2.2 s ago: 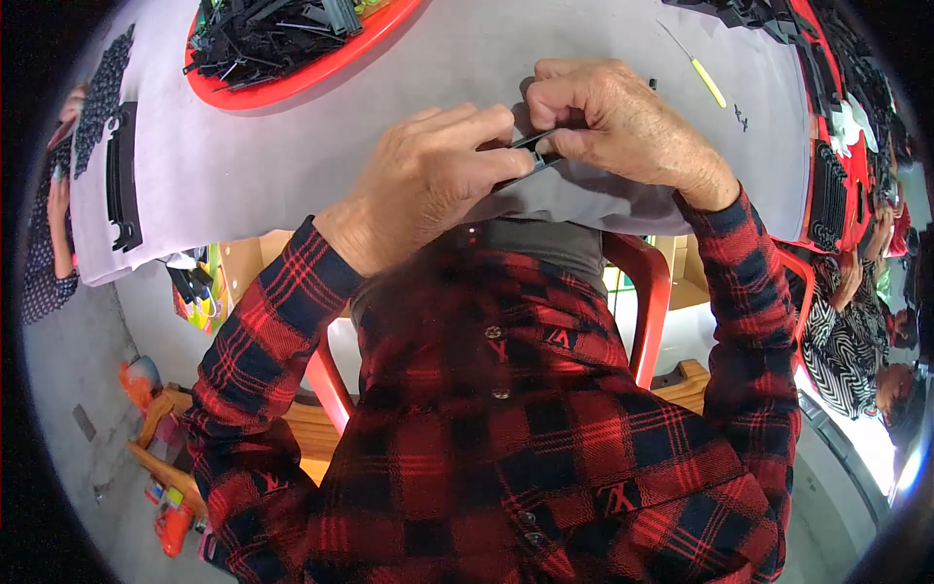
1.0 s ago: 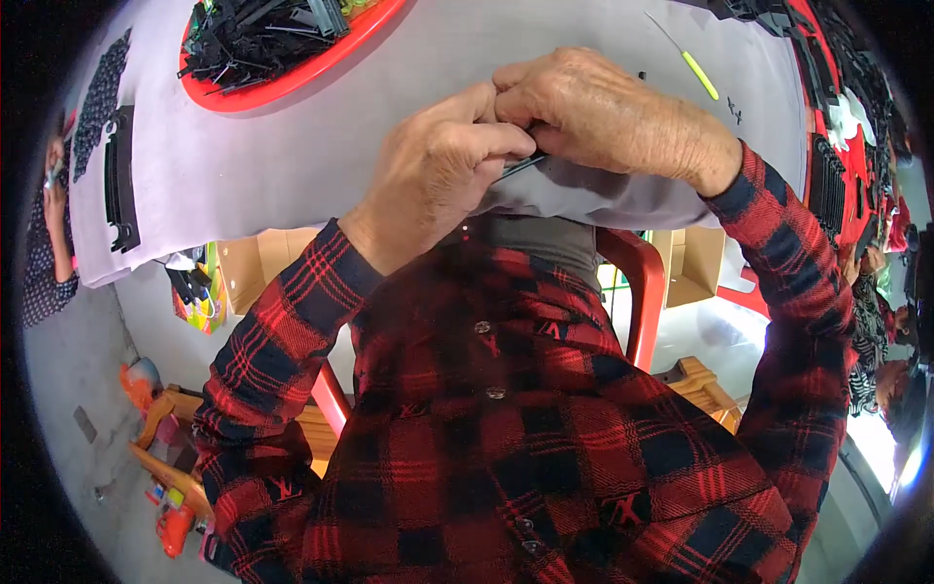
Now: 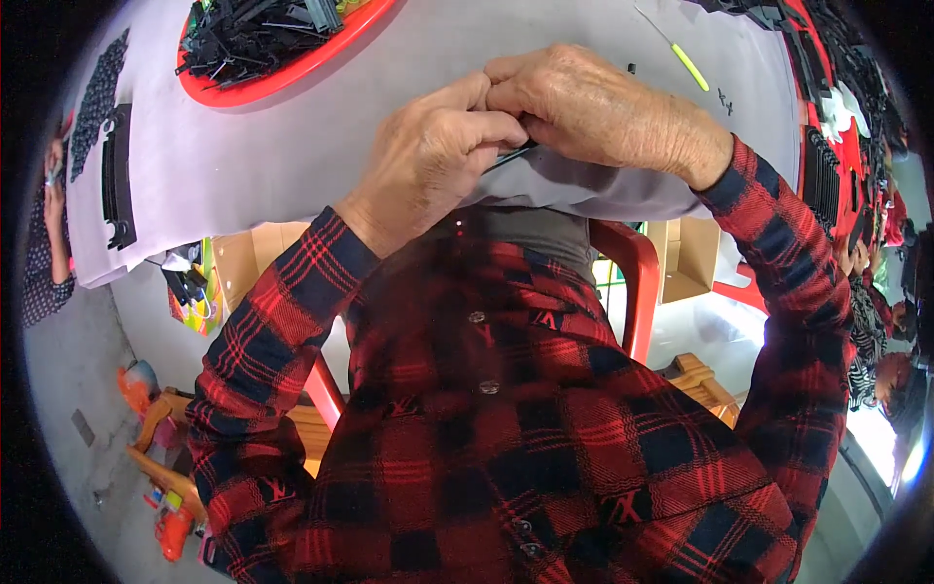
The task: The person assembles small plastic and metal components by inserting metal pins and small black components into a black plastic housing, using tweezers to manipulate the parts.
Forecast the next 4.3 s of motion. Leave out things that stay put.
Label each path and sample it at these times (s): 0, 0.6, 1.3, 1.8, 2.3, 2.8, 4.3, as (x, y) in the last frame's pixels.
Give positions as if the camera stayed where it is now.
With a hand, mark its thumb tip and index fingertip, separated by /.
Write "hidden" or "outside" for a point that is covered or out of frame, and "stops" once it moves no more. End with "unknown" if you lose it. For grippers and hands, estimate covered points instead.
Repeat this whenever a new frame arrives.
yellow-handled metal pick tool: (677, 51) (677, 51) (677, 51) (678, 52) (660, 32) (673, 84) (550, 126)
left hand: (491, 144)/(514, 134) (493, 140)/(515, 131) (459, 155)/(468, 135) (473, 185)/(477, 150) (465, 180)/(471, 134) (455, 192)/(455, 159) (477, 174)/(477, 158)
right hand: (521, 123)/(501, 114) (527, 124)/(500, 109) (568, 110)/(548, 96) (693, 63)/(694, 58) (673, 53)/(669, 39) (676, 56)/(673, 51) (678, 32)/(619, 103)

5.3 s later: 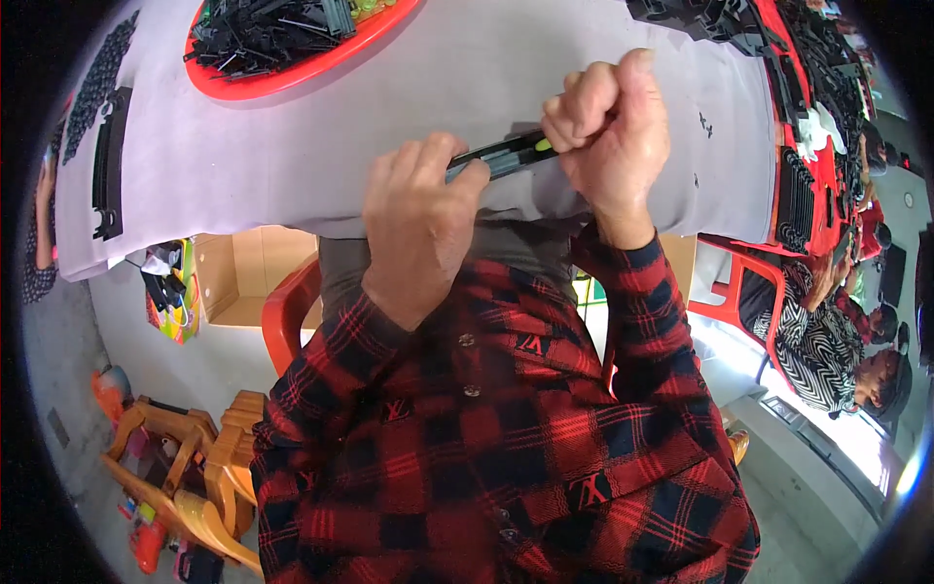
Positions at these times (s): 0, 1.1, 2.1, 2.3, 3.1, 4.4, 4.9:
left hand: (473, 185)/(478, 168) (468, 186)/(472, 175) (469, 186)/(474, 174) (475, 185)/(479, 169) (494, 177)/(514, 152) stops
right hand: (650, 49)/(600, 128) (615, 61)/(575, 139) (594, 53)/(558, 136) (612, 54)/(560, 127) (675, 54)/(604, 108) (617, 55)/(565, 134) (602, 48)/(557, 133)

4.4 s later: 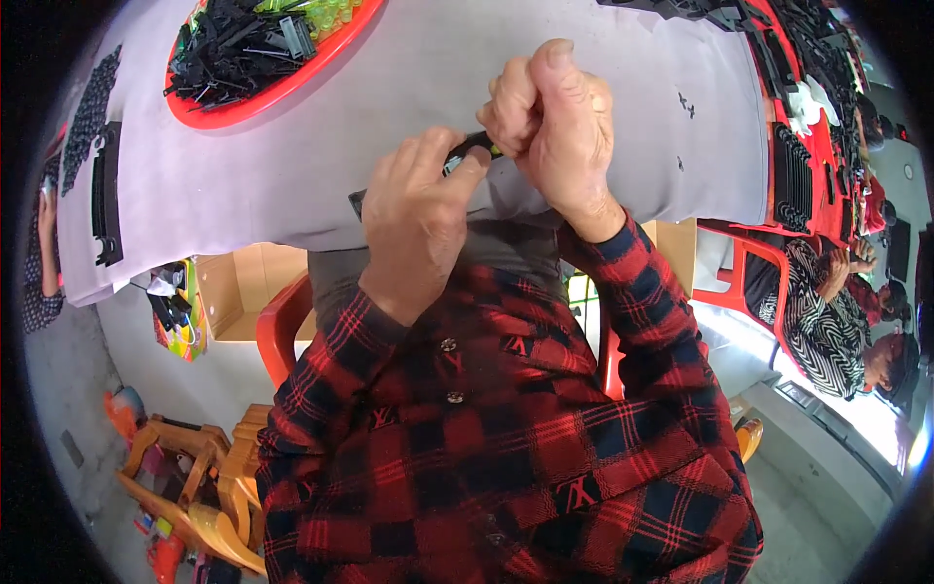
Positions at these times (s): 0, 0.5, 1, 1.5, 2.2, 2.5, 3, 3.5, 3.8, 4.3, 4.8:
yellow-handled metal pick tool: (496, 149) (500, 141) (504, 143) (507, 144) (512, 141) (508, 148) (514, 139) (570, 124) (603, 117) (625, 81) (627, 82)
right hand: (561, 38)/(522, 127) (543, 33)/(512, 127) (498, 43)/(494, 130) (591, 21)/(556, 117) (575, 21)/(552, 109) (548, 23)/(536, 108) (592, 13)/(552, 105) (547, 22)/(524, 121) (683, 18)/(617, 79) (600, 66)/(611, 47) (522, 179)/(525, 155)

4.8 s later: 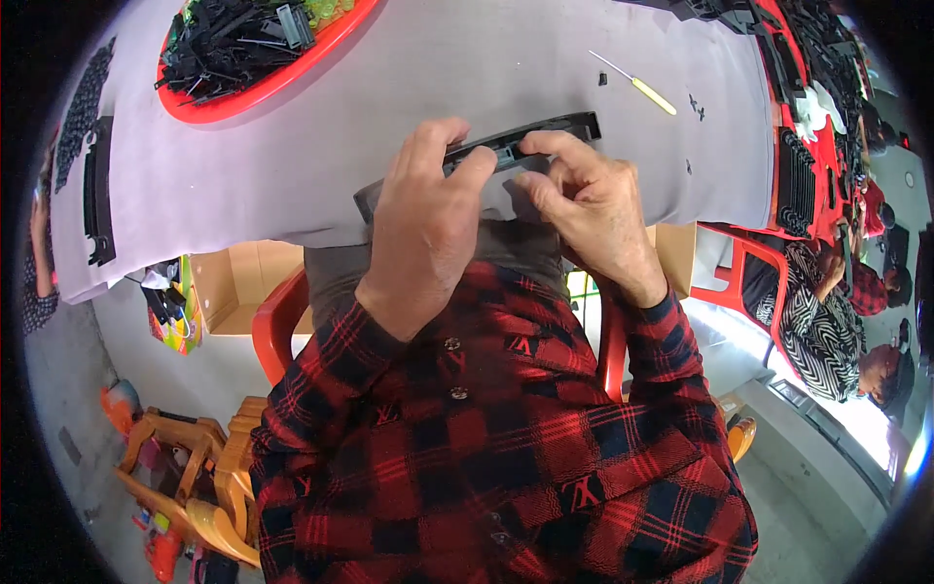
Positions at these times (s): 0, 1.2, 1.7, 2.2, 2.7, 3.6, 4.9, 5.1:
left hand: (472, 177)/(484, 149) (474, 176)/(500, 152) (474, 176)/(501, 148) (473, 174)/(502, 147) (477, 177)/(498, 152) (475, 183)/(510, 149) (472, 176)/(489, 155) (471, 178)/(494, 151)
right hand: (526, 178)/(530, 153) (521, 131)/(521, 123) (516, 133)/(513, 124) (519, 128)/(516, 122) (518, 130)/(517, 122) (519, 142)/(509, 132) (518, 133)/(514, 120) (520, 135)/(516, 122)

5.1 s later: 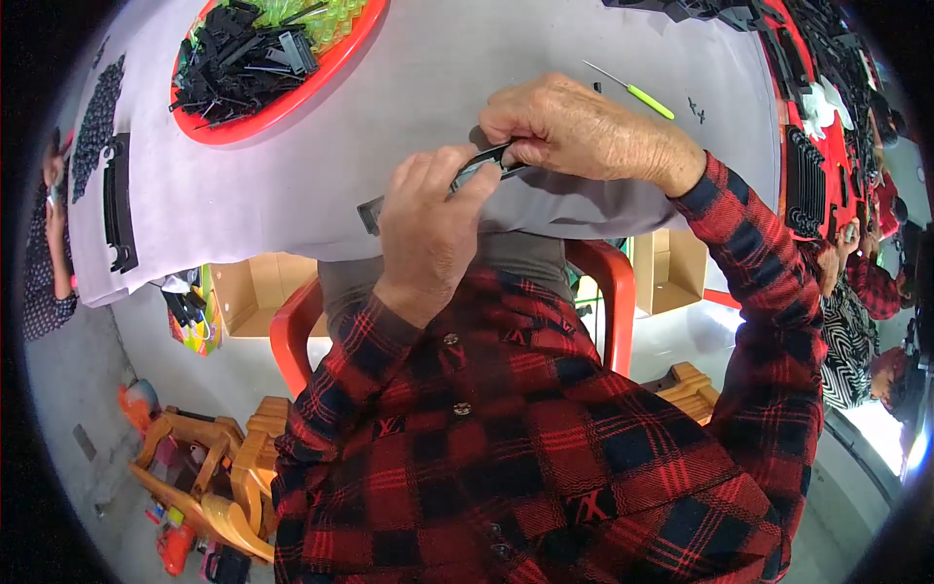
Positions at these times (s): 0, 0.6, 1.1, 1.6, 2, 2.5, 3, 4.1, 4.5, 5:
left hand: (472, 190)/(492, 164) (475, 197)/(493, 170) (481, 195)/(502, 169) (484, 197)/(504, 170) (479, 189)/(486, 160) (409, 211)/(329, 135) (444, 214)/(420, 172) (454, 208)/(429, 177) stops
right hand: (516, 147)/(512, 135) (513, 151)/(502, 140) (515, 159)/(509, 152) (517, 160)/(503, 152) (527, 148)/(510, 141) (553, 150)/(548, 140) (546, 150)/(544, 141) (526, 198)/(527, 158) (526, 198)/(527, 153) (517, 214)/(491, 174)

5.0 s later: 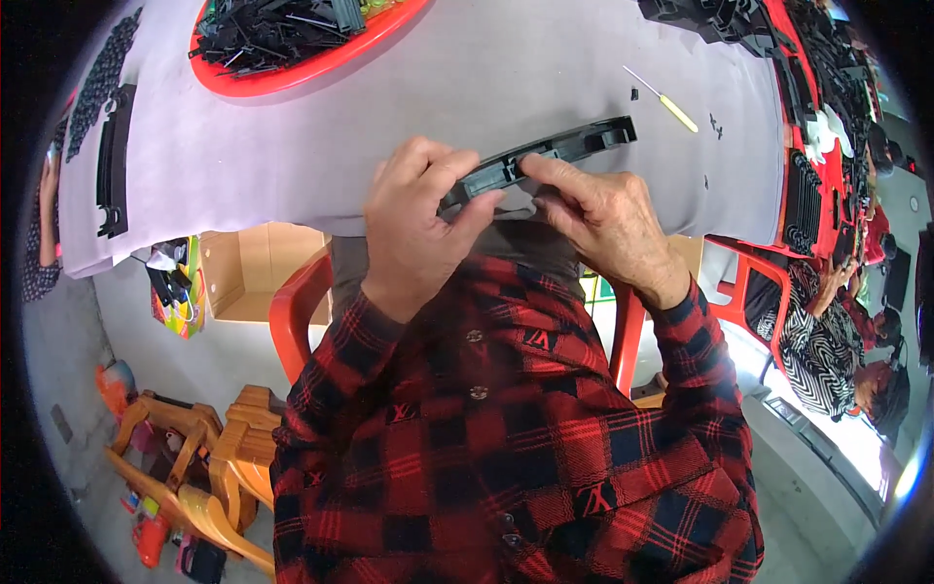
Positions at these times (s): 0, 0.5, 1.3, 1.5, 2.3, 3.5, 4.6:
long black plastic housing: (511, 166) (512, 168) (538, 154) (534, 152) (535, 147) (522, 132) (527, 152)
left hand: (487, 194)/(472, 157) (493, 196)/(476, 157) (512, 188)/(543, 166) (519, 194)/(543, 167) (517, 182)/(542, 159) (500, 164)/(525, 138) (525, 187)/(553, 171)
right hand: (547, 206)/(528, 163) (559, 201)/(553, 156) (574, 186)/(569, 151) (571, 188)/(561, 163) (560, 165)/(538, 159) (544, 147)/(528, 145) (566, 145)/(571, 136)

